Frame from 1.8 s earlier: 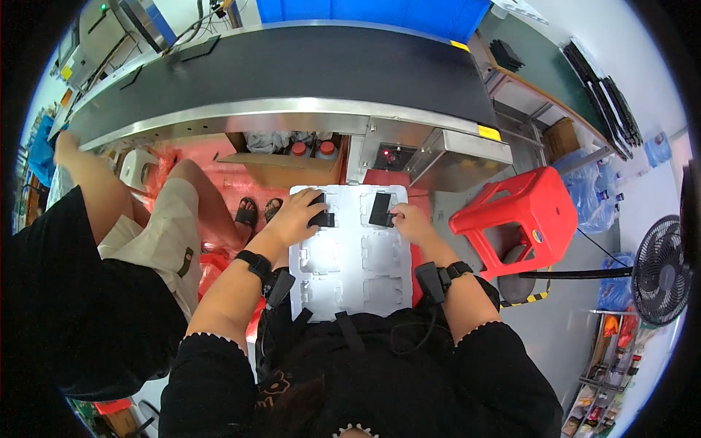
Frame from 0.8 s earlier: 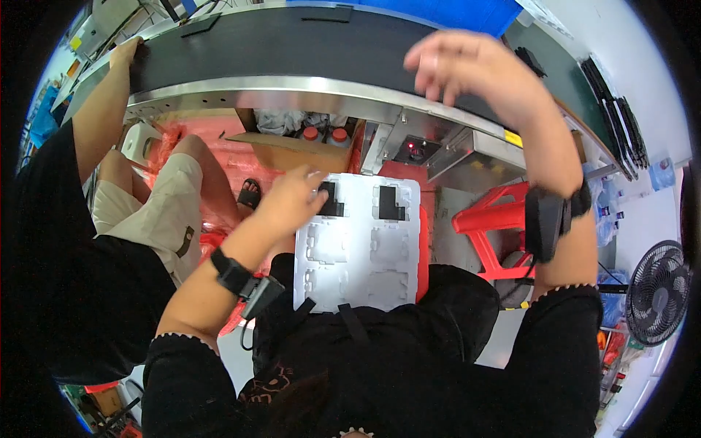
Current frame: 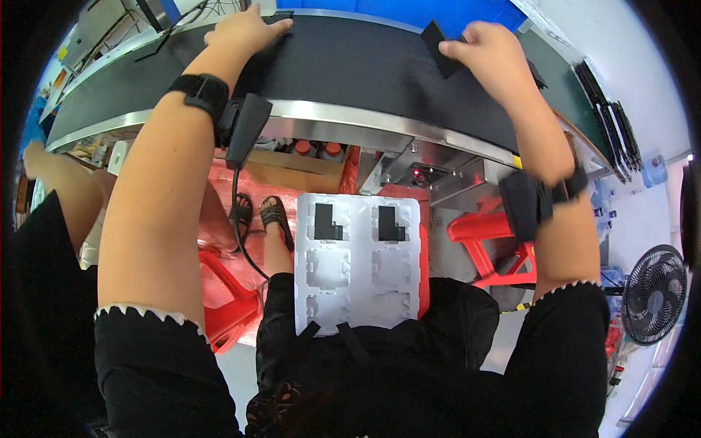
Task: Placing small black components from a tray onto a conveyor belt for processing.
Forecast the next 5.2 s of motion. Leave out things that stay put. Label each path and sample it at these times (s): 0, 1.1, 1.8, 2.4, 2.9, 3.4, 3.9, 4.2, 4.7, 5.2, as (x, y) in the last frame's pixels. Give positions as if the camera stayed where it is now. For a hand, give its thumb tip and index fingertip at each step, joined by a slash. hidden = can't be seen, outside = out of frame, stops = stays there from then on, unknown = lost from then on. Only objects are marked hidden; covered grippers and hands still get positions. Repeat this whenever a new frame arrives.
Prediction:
black L-shaped component: (441, 49) (387, 268) stops
black L-shaped component: (279, 20) (329, 270) (330, 277) (324, 268) stops
black L-shaped component: (151, 47) (151, 47) (151, 47) (401, 47) (395, 310) (383, 308) stops
black L-shaped component: hidden (131, 60) (131, 60) (237, 19) (272, 147) (339, 309) (322, 308) stops
white plastic tray: hidden hidden hidden hidden hidden hidden (138, 396) (138, 396) (138, 396) (188, 198)
left hand: (287, 22)/(250, 16) (315, 285)/(331, 263) (325, 275)/(332, 251) (251, 21)/(226, 1) (271, 28)/(244, 23) (333, 326)/(347, 294) (313, 320)/(330, 301) (317, 317)/(329, 301) (240, 227)/(234, 211) (133, 208)/(149, 190)
right hand: (444, 49)/(473, 56) (414, 255)/(409, 236) (414, 24)/(416, 4) (412, 43)/(421, 47) (404, 317)/(409, 325) (386, 316)/(396, 321) (398, 282)/(404, 262) (390, 294)/(390, 267) (419, 298)/(413, 291) (428, 291)/(424, 293)

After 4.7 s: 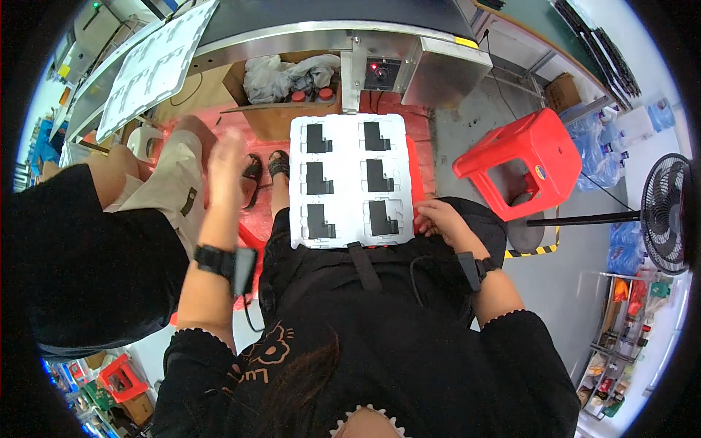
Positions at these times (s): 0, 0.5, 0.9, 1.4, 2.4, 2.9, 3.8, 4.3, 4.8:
white plastic tray: (156, 66) (188, 70) (203, 106) (293, 197) (348, 176) (351, 180) stops
black L-shaped component: hidden hidden hidden hidden (135, 43) (135, 43) (173, 17) outside outside
left hand: (237, 135)/(235, 134) (150, 140)/(164, 126) (148, 174)/(161, 159) (219, 224)/(235, 222) (296, 203)/(282, 212) (301, 212)/(286, 191) outside/(208, 1) (254, 0)/outside (296, 5)/outside
right hand: (418, 213)/(413, 209) (429, 209)/(426, 213) (399, 233)/(395, 229) (410, 215)/(405, 220) (400, 209)/(407, 220) (405, 212)/(406, 208) outside outside (437, 7)/outside

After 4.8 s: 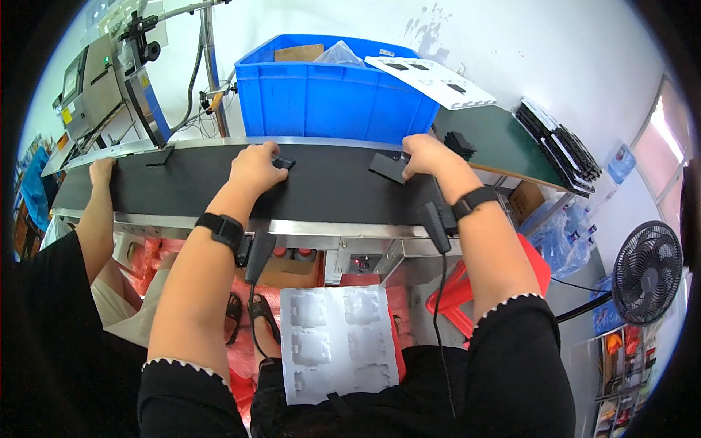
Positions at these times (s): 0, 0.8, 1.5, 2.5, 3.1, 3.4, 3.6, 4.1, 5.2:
black L-shaped component: (388, 168) (361, 304) stops
black L-shaped component: (283, 164) (310, 310) (307, 307) stops
black L-shaped component: (159, 157) (159, 157) (159, 157) (367, 151) (368, 348) (371, 338) (362, 341) stops
black L-shaped component: hidden (139, 167) (139, 167) hidden (303, 174) (324, 327) (315, 348) (306, 342) (307, 345)
black L-shaped component: hidden hidden hidden (245, 181) (245, 181) (245, 181) (245, 181) (245, 181) (379, 149)
left hand: (281, 174)/(272, 157) (308, 325)/(315, 304) (310, 331)/(304, 310) (274, 142)/(258, 130) (309, 190)/(295, 149) (319, 344)/(318, 304) (311, 361)/(311, 332) (302, 367)/(306, 350) (228, 141)/(220, 129)
right hand: (411, 174)/(408, 154) (367, 314)/(374, 307) (368, 333)/(362, 314) (387, 154)/(393, 139) (376, 344)/(386, 352) (377, 339)/(381, 349) (370, 348)/(382, 351) (376, 361)/(372, 349) (393, 150)/(400, 137)

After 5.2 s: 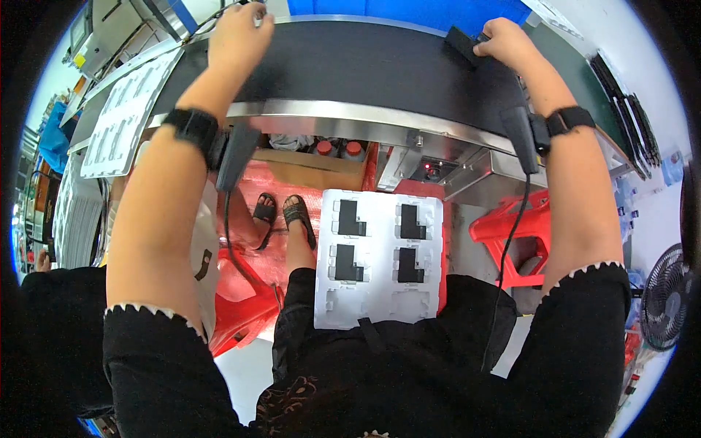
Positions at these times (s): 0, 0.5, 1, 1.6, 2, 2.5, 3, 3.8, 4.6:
black L-shaped component: (464, 46) (429, 303) (413, 307) (408, 303) (400, 307) (400, 301) (400, 299) hidden hidden
white plastic tray: (129, 112) (129, 112) (129, 112) (129, 112) (129, 112) (129, 112) (421, 118) (355, 270) (376, 255)
left hand: (272, 19)/(261, 8) (277, 31)/(265, 20) (343, 313)/(351, 280) (335, 313)/(347, 292) (333, 312)/(343, 292) (330, 315)/(344, 297) (344, 187)/(362, 170) (272, 220)/(287, 230) (312, 257)/(306, 257)
right hand: (478, 53)/(487, 41) (436, 292)/(442, 299) (419, 308)/(421, 315) (414, 307)/(418, 320) (414, 305)/(421, 303) (416, 323)/(408, 312) (414, 326)/(408, 317) (425, 286)/(421, 274) (422, 293)/(435, 302)

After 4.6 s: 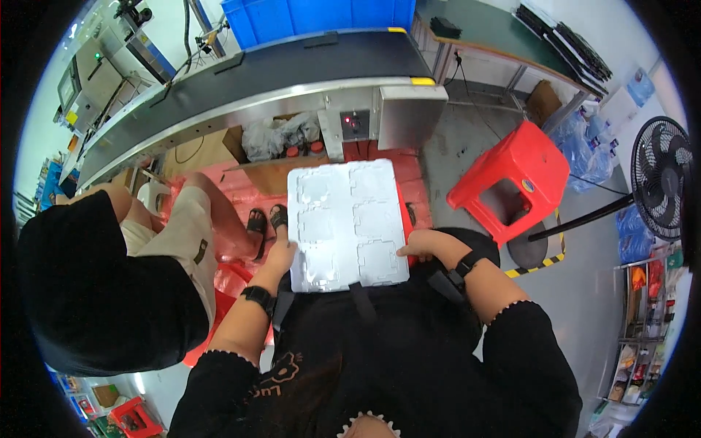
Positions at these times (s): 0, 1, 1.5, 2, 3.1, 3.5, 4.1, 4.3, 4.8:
black L-shaped component: (320, 41) (390, 36) (375, 185) (371, 182) stops
black L-shaped component: (228, 64) (323, 51) (314, 146) (321, 193) (311, 185) stops
black L-shaped component: (160, 95) (160, 95) (160, 95) (160, 95) (398, 47) (378, 99) (373, 221) (370, 217) (367, 219)
black L-shaped component: hidden hidden (188, 76) (188, 76) (188, 76) (276, 57) (321, 222) stops
left hand: (294, 241)/(290, 244) (320, 54)/(309, 44) (306, 161)/(311, 115) (312, 207)/(325, 183) (270, 53)/(242, 49) (282, 62)/(260, 60) (322, 242)/(323, 208) (320, 243)/(324, 215) (318, 246)/(322, 225)
right hand: (396, 250)/(414, 258) (395, 39)/(408, 38) (374, 194)/(381, 188) (387, 207)/(376, 192) (409, 49)/(400, 32) (391, 103)/(409, 106) (382, 232)/(385, 226) (383, 223)/(393, 212) (380, 201)/(384, 189)

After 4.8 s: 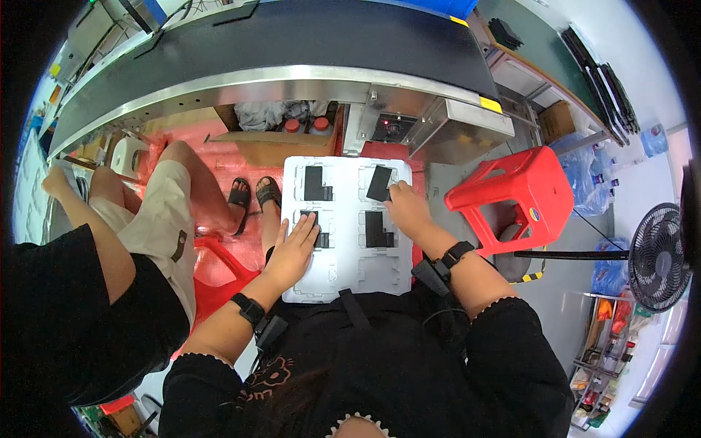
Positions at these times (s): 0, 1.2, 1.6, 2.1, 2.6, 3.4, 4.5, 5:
black L-shaped component: (234, 13) (234, 13) (418, 27) (489, 74) (384, 292) (367, 284) (372, 309) (372, 309)
black L-shaped component: (148, 44) (148, 44) (148, 44) (237, 72) (398, 157) (301, 283) (298, 299) (298, 299)
white plastic tray: hidden (136, 75) (136, 75) (136, 75) (136, 75) (136, 75) (476, 126) (434, 140)
left hand: (308, 251)/(316, 228) (326, 226)/(322, 198) (328, 200)/(322, 187) outside (400, 213)/(416, 137) (293, 312)/(292, 288) (304, 230)/(309, 201) (329, 201)/(356, 184)
right hand: (386, 205)/(393, 192) (421, 52)/(418, 42) (435, 35)/(426, 8) (495, 73)/(505, 78) (397, 301)/(401, 310) (392, 312)/(383, 298) (507, 248)/(522, 203) (363, 349)/(364, 317)

